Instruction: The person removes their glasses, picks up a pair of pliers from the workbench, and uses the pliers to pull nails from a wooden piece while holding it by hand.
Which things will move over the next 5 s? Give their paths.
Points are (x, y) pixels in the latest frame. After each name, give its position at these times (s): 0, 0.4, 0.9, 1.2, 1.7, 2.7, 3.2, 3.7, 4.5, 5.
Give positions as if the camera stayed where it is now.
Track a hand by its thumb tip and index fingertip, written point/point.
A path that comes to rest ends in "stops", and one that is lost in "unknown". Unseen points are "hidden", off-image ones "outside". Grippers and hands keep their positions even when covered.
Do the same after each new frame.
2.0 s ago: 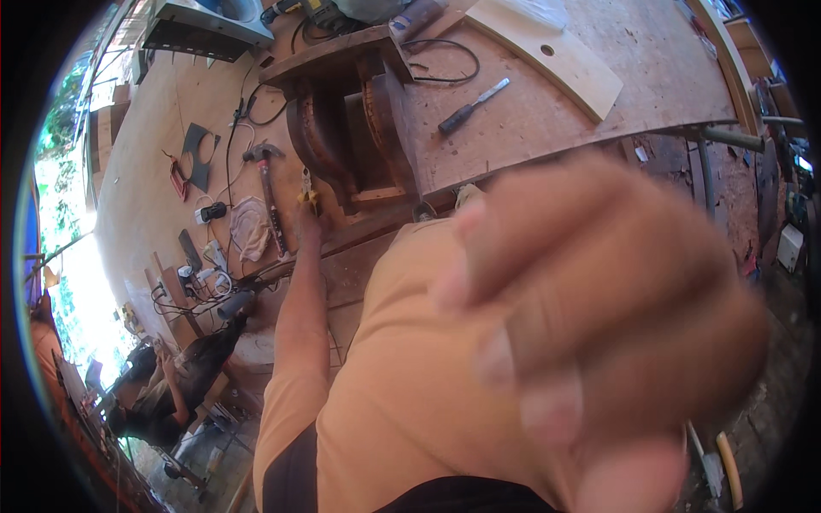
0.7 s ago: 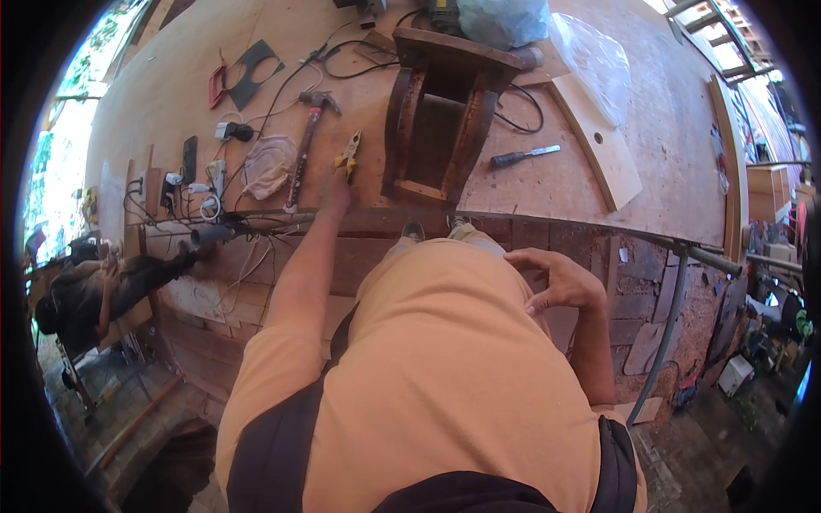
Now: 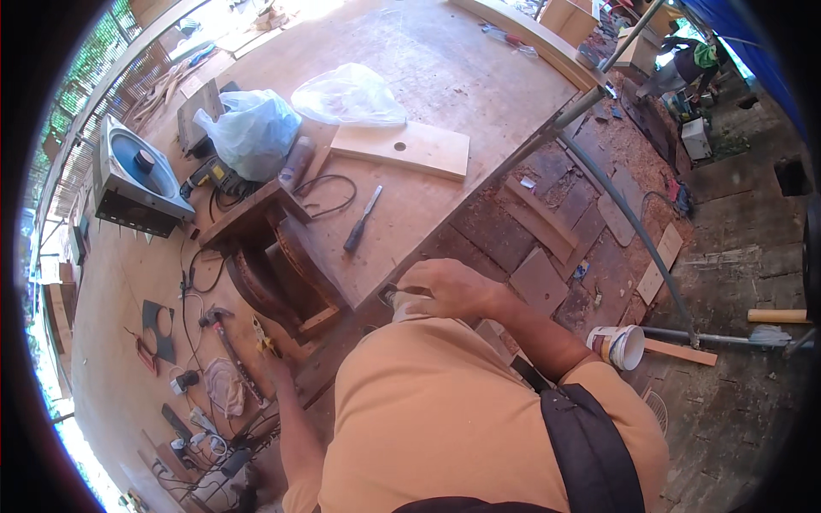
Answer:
dark wooden stool-like piece with curved legs: (273, 263) (273, 263) (273, 263) (273, 263) (276, 266) (270, 267) (256, 291) stops
left hand: (281, 354)/(265, 346) (279, 355)/(264, 351) (282, 350)/(267, 347) (281, 341)/(270, 342) (256, 267)/(255, 279) (245, 277)/(245, 282) (217, 301)/(230, 301) (217, 302)/(228, 298) (221, 295)/(234, 299) (219, 294)/(235, 299)
right hand: (413, 315)/(408, 293) (472, 512)/(427, 512) (496, 501)/(465, 497) (366, 335)/(352, 299) (280, 249)/(298, 199) (268, 253)/(280, 211) (233, 286)/(248, 223) (232, 287)/(247, 225) (239, 276)/(252, 218) unknown

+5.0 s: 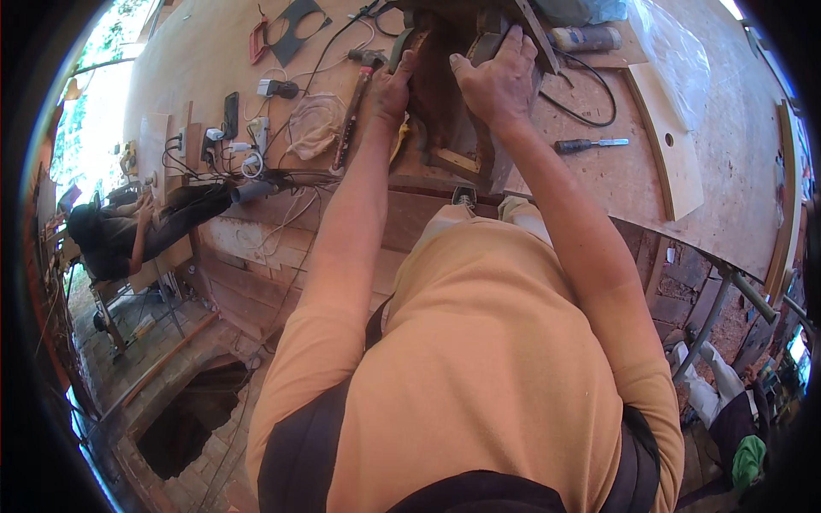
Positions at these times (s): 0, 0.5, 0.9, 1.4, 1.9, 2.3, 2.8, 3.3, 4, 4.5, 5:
dark wooden stool-like piece with curved legs: (455, 80) (460, 79) (465, 82) (468, 82) (462, 92) (457, 93) (450, 90) (449, 90) (451, 94) stops

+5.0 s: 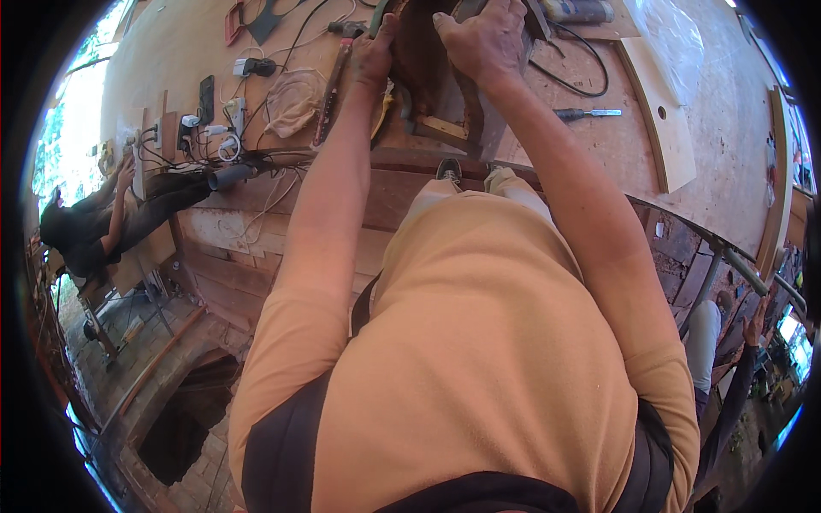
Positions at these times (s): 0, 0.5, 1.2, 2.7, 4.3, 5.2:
dark wooden stool-like piece with curved legs: (443, 54) (442, 54) (448, 51) (457, 42) (453, 39) (448, 51)

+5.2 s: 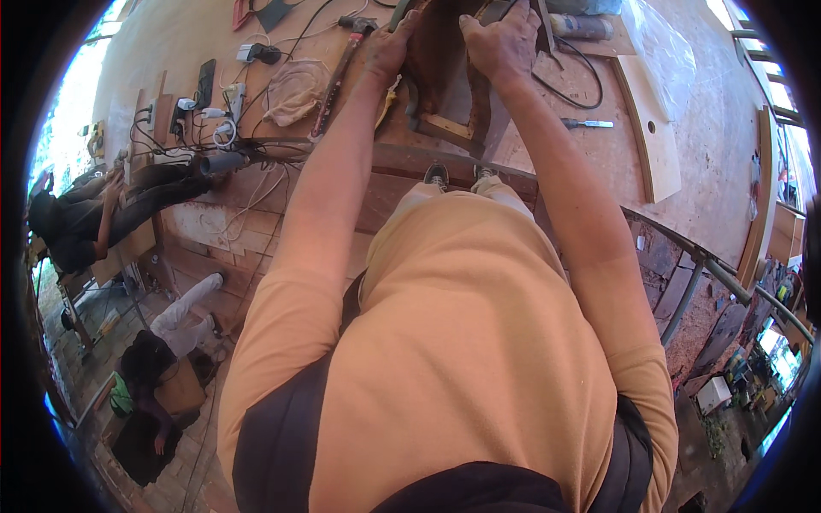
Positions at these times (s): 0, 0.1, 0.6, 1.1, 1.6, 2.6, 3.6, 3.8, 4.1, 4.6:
dark wooden stool-like piece with curved legs: (457, 54) (456, 54) (492, 60) (498, 65) (494, 66) (487, 69) (484, 72) (489, 73) (498, 73) (507, 79)
left hand: (415, 14)/(419, 29) (416, 14)/(421, 30) (466, 29)/(454, 35) (480, 37)/(460, 37) (456, 64)/(440, 67) (445, 78)/(429, 83) (445, 79)/(424, 82) (444, 86)/(422, 85) (408, 118)/(390, 104) (390, 128)/(379, 112)
right hand: (467, 17)/outside (469, 17)/(531, 1) (512, 40)/(552, 29) (523, 55)/(553, 44) (522, 54)/(552, 41) (514, 55)/(551, 44) (516, 57)/(543, 44) (519, 59)/(547, 47) (523, 63)/(550, 51) (538, 64)/(554, 56)

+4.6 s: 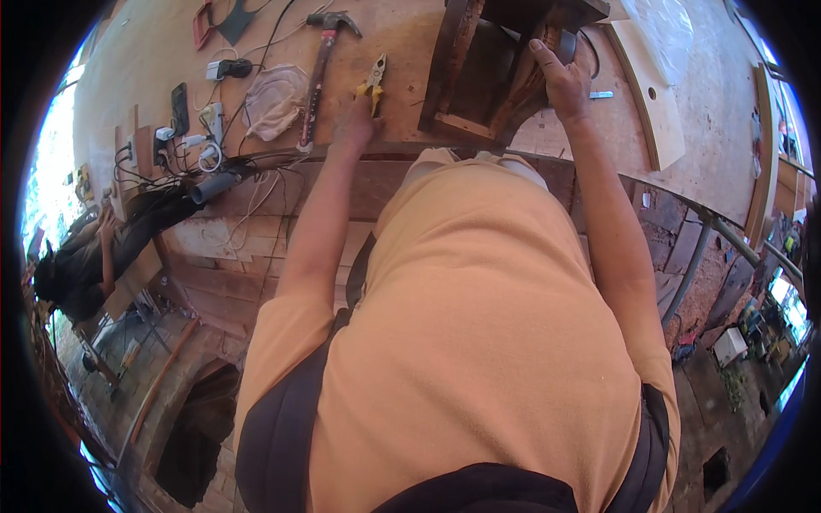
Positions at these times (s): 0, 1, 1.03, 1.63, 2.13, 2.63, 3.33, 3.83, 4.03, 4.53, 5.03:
dark wooden stool-like piece with curved legs: (500, 62) (499, 58) (502, 57) (505, 52) (506, 46) stops
yellow and black pliers: (372, 87) (439, 110) (442, 104) (446, 80) (450, 70) (461, 64) (478, 52) (469, 61) (461, 72) (451, 94) (444, 106)
left hand: (380, 121)/(366, 106) (440, 146)/(436, 142) (440, 139)/(438, 137) (419, 70)/(439, 98) (410, 54)/(441, 86) (395, 64)/(404, 75) (394, 56)/(408, 62) (413, 86)/(422, 90) (416, 90)/(422, 93) (432, 127)/(436, 128) (452, 139)/(447, 133)
right hand: (533, 44)/(549, 32) (514, 47)/(541, 29) (515, 47)/(544, 27) (508, 48)/(547, 24) (516, 51)/(572, 27) (426, 244)/(360, 138) (438, 222)/(363, 83) (419, 185)/(380, 114) (420, 195)/(384, 142) (424, 192)/(397, 176) (441, 188)/(415, 189)

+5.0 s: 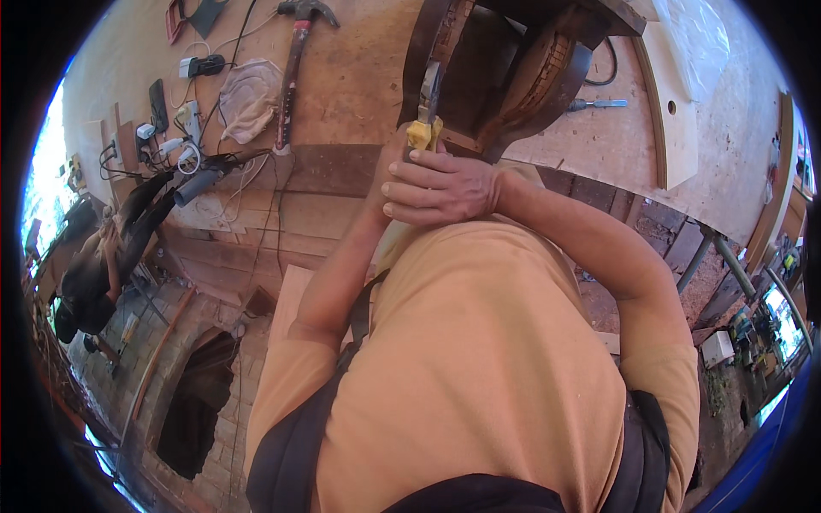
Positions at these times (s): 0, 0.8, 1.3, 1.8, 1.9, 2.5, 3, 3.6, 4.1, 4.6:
yellow and black pliers: (423, 126) (410, 120) (415, 108) (412, 107) (405, 110) (418, 110) (425, 110) (418, 116) (422, 146) (355, 222)
left hand: (435, 153)/(432, 142) (411, 194)/(414, 185) (396, 130)/(409, 119) (404, 177)/(407, 176) (405, 181)/(407, 176) (428, 149)/(424, 142) (444, 141)/(430, 131) (440, 149)/(422, 140) (430, 167)/(429, 173) (376, 248)/(367, 249)
right hand: (420, 208)/(390, 212) (418, 203)/(381, 215) (401, 213)/(396, 156) (408, 193)/(375, 150) (413, 191)/(374, 161) (429, 176)/(397, 157) (474, 174)/(468, 151) outside outside outside

